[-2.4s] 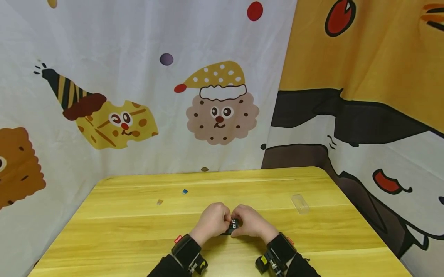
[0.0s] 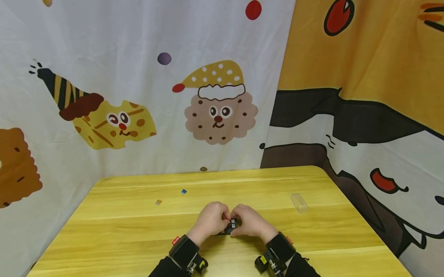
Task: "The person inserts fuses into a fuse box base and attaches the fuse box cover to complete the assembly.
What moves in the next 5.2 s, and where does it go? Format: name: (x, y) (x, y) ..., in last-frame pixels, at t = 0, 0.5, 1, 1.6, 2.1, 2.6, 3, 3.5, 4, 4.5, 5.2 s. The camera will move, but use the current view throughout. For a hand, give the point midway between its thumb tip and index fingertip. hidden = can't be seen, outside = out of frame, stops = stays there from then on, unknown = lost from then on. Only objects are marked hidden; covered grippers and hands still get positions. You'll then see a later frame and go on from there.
left hand: (231, 223) (230, 222) (230, 224) (229, 224) (228, 225) (228, 225) (228, 225) (228, 225) (226, 220) (200, 211) (175, 205)

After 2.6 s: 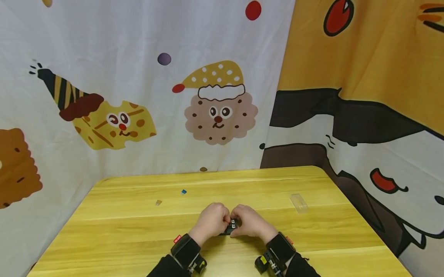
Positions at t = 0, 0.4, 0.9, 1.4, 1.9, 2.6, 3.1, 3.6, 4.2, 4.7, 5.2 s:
left hand: (228, 226) (228, 225) (228, 225) (226, 220) (200, 211) (175, 205) (164, 201) (162, 201) (160, 203) (159, 205) (162, 203)

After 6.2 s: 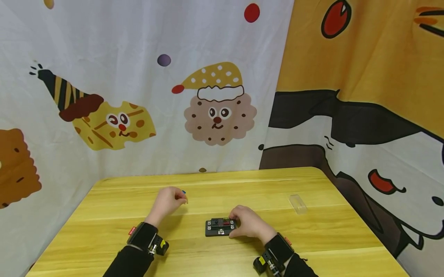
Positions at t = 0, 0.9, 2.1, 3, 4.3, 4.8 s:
small amber blade fuse: (185, 203) (205, 213) (216, 219) (216, 219) hidden hidden
left hand: (187, 202) (207, 211) (218, 220) stops

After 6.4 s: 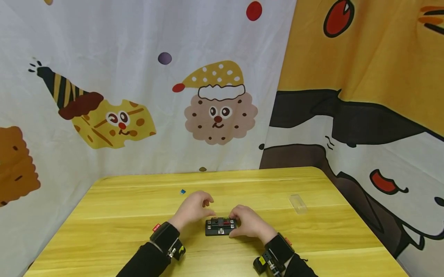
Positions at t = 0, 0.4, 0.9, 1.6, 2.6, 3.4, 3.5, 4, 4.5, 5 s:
small blue blade fuse: (182, 192) (182, 192) (182, 192) (182, 192) (182, 193) (183, 194) (183, 195) (183, 195) (189, 195) (201, 202)
left hand: (215, 210) (203, 195) (192, 185) (186, 190) (183, 197) (183, 197) (183, 197) (183, 198) (188, 198) (201, 204)

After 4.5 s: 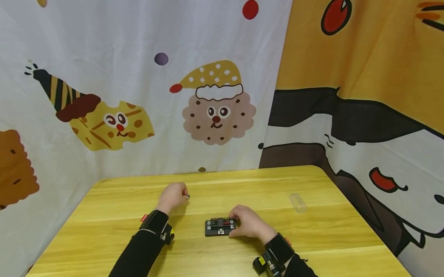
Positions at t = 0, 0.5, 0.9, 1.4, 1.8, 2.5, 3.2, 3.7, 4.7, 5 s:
small blue blade fuse: (188, 196) (200, 203) (207, 211) (214, 219) (216, 221) (216, 222) hidden hidden hidden hidden
left hand: (187, 198) (200, 204) (208, 213) (214, 220) (216, 223) stops

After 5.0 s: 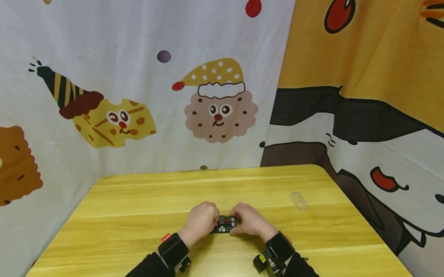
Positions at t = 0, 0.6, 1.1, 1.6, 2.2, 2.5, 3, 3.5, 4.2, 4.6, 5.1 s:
right hand: (232, 227) (232, 228) (232, 227) (232, 227) (232, 227) (232, 227) (232, 227) (239, 220) (277, 197) (296, 194) (305, 203)

